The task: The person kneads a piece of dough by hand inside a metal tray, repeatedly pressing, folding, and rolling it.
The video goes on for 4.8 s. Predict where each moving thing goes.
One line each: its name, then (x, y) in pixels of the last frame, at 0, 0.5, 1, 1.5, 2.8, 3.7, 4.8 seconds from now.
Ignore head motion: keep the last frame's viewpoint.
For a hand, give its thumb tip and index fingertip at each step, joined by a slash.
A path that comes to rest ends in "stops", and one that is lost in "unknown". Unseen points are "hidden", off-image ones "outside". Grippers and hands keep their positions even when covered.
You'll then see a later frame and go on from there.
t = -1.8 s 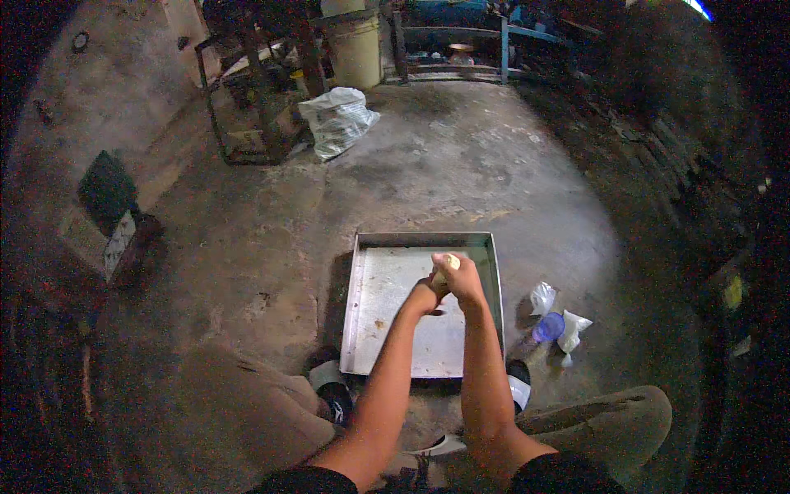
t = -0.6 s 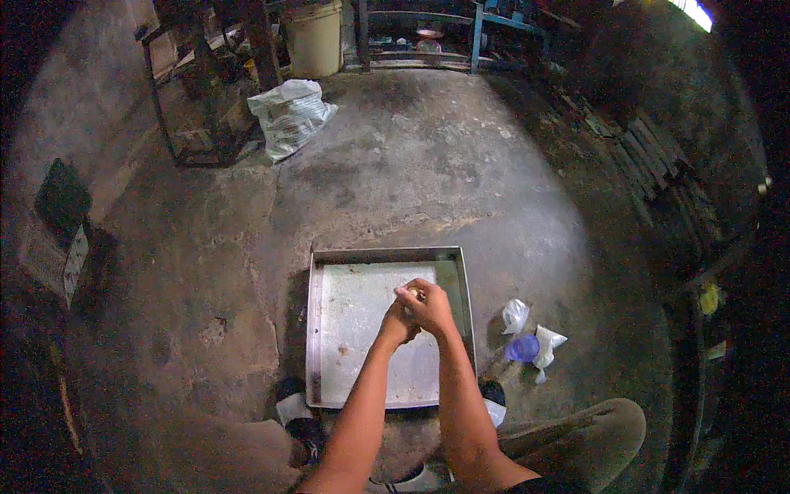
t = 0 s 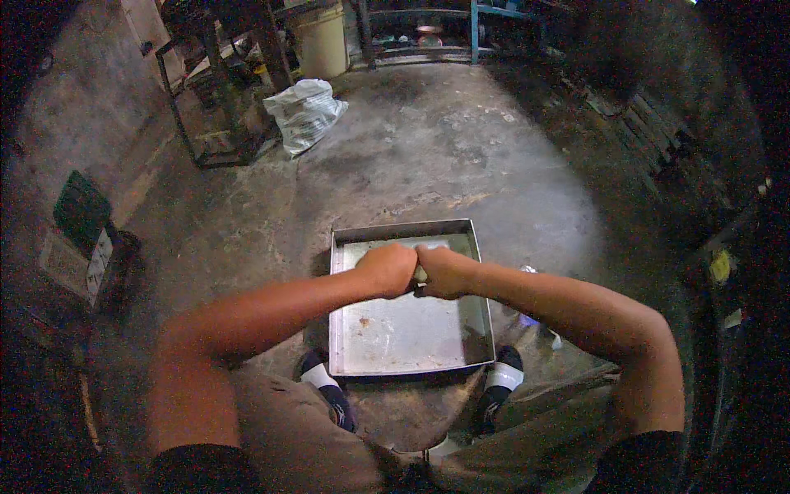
pale dough lump: (420, 273) (409, 249) (424, 292) (419, 293) (420, 308) (433, 292) (419, 294)
left hand: (403, 280)/(400, 273) (400, 255)/(410, 253) (402, 264)/(421, 276) (395, 271)/(417, 289) (416, 296)/(419, 292) (436, 289)/(430, 292) (397, 320)/(387, 305)
right hand: (417, 299)/(420, 259) (410, 240)/(428, 248) (433, 278)/(429, 285) (434, 287)/(422, 285) (435, 298)/(424, 305) (442, 278)/(423, 292) (423, 294)/(430, 287)

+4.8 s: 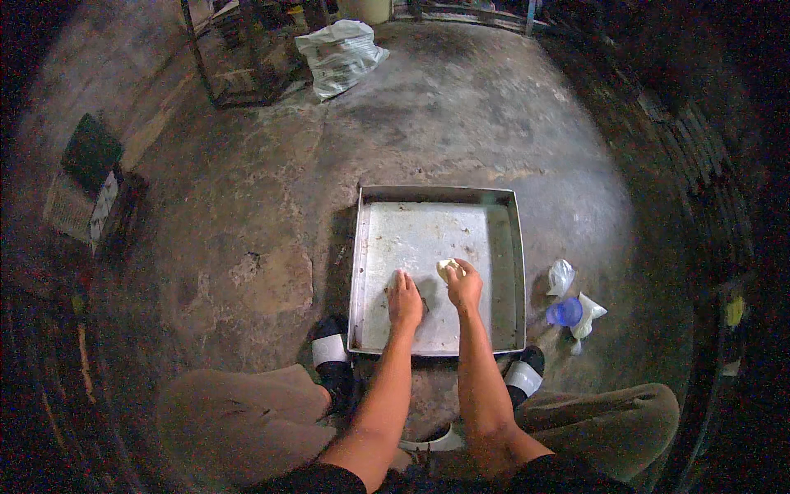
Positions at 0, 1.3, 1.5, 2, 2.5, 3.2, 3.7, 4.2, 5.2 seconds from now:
pale dough lump: (446, 268) (414, 307) (421, 261) (397, 284) (448, 294) (459, 283) (492, 291) (453, 281) (478, 286)
left hand: (417, 291)/(409, 274) (387, 289)/(388, 262) (383, 289)/(384, 262) (380, 288)/(386, 264) (434, 287)/(430, 282) (450, 261)/(463, 275) (465, 274)/(478, 262) (439, 257)/(450, 257) (483, 291)/(471, 273)
right hand: (451, 269)/(458, 262) (420, 316)/(417, 299) (417, 267)/(426, 253) (407, 288)/(399, 278) (444, 292)/(445, 290) (474, 267)/(454, 268) (528, 262)/(502, 271) (468, 262)/(467, 245) (496, 265)/(476, 281)

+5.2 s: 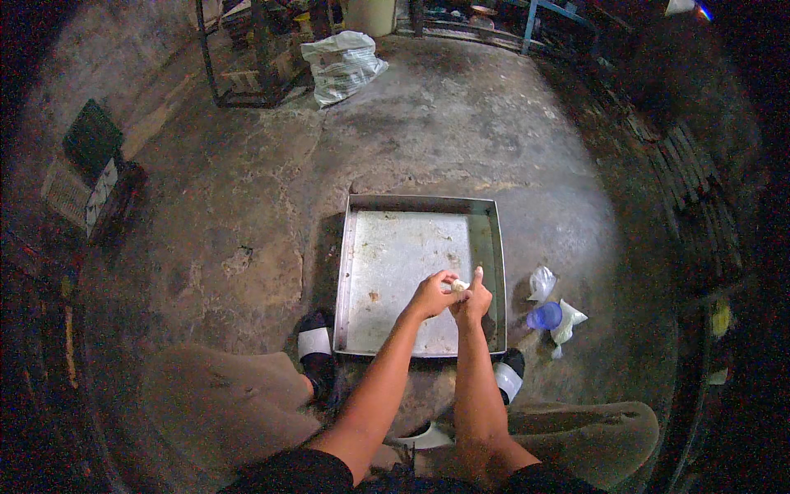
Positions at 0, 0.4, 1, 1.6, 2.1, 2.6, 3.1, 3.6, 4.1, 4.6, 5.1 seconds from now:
pale dough lump: (458, 288) (434, 276) (434, 279) (434, 271) (455, 261) (466, 272) (424, 268) (465, 268) (478, 287) (456, 280) (437, 276)
left hand: (462, 291)/(451, 275) (429, 269)/(424, 277) (423, 256)/(423, 265) (429, 248)/(432, 268) (445, 254)/(447, 252) (475, 276)/(464, 262) (407, 241)/(414, 259) (451, 254)/(463, 263) (472, 280)/(473, 278) (464, 273)/(454, 286) (425, 257)/(421, 270)
right hand: (476, 268)/(456, 283) (456, 266)/(443, 285) (455, 258)/(440, 274) (441, 258)/(446, 260) (461, 251)/(455, 262) (475, 260)/(463, 277) (444, 258)/(447, 252) (469, 254)/(466, 263) (506, 259)/(487, 279) (478, 265)/(464, 283) (459, 261)/(459, 269)

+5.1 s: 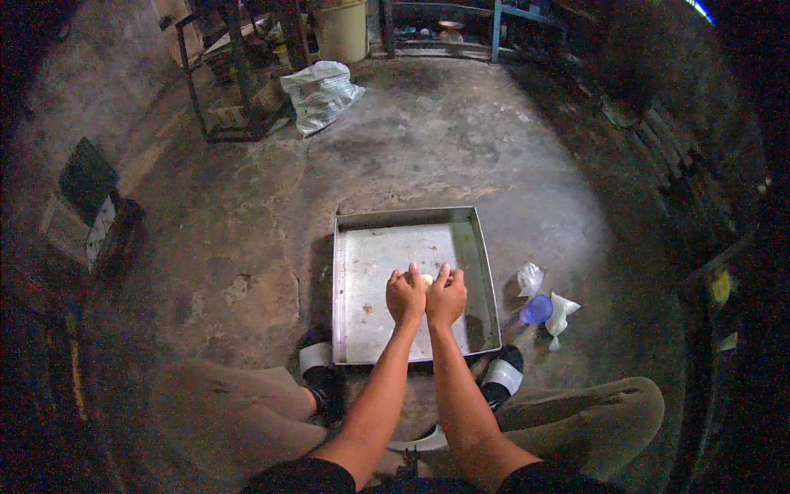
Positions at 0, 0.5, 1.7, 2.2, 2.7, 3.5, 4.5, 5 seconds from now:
pale dough lump: (427, 282) (441, 276) (451, 278) (435, 296) (420, 296) (413, 309) hidden hidden
left hand: (414, 264)/(413, 278) (425, 255)/(428, 280) (466, 288)/(453, 259) (440, 306)/(432, 295) (416, 302)/(412, 301) (410, 307)/(416, 310) (414, 280)/(407, 271) (434, 321)/(433, 302)
right hand: (446, 264)/(448, 273) (462, 246)/(444, 267) (466, 256)/(445, 272) (441, 285)/(442, 292) (422, 304)/(420, 286) (413, 309)/(410, 299) (430, 274)/(429, 293) (445, 273)/(452, 279)

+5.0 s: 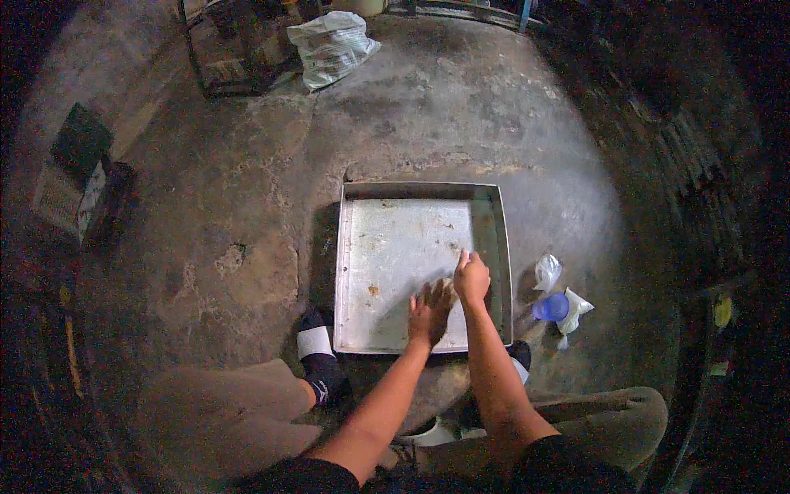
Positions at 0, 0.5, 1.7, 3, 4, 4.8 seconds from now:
pale dough lump: hidden hidden (453, 288) (439, 271) (435, 280) (431, 267)
left hand: (445, 307)/(446, 286) (433, 319)/(435, 300) (417, 306)/(416, 281) (427, 277)/(416, 278) (431, 242)/(428, 261) (442, 257)/(411, 255)
right hand: (461, 256)/(467, 262) (438, 258)/(458, 253) (434, 244)/(453, 235) (469, 264)/(477, 265) (453, 251)/(422, 268) (450, 251)/(433, 266)

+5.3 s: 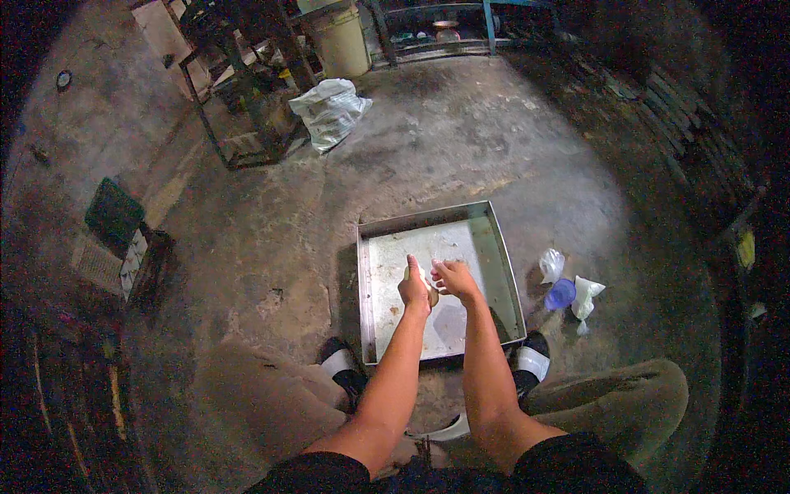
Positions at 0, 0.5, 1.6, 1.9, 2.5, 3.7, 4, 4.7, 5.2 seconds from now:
pale dough lump: (428, 285) (444, 277) (431, 282) (441, 284) (472, 283) (435, 297) (434, 301) (430, 298) (421, 289)
left hand: (408, 256)/(426, 268) (442, 259)/(453, 268) (428, 258)/(419, 278) (447, 268)/(436, 286) (450, 274)/(449, 284) (442, 263)/(429, 249) (442, 264)/(432, 248) (411, 256)/(399, 248) (405, 284)/(395, 270)
right hand: (437, 262)/(435, 274) (454, 252)/(447, 275) (438, 258)/(435, 270) (454, 270)/(448, 290) (486, 272)/(470, 282) (434, 301)/(445, 300) (427, 312)/(441, 310) (437, 309)/(447, 312) (444, 271)/(454, 264)

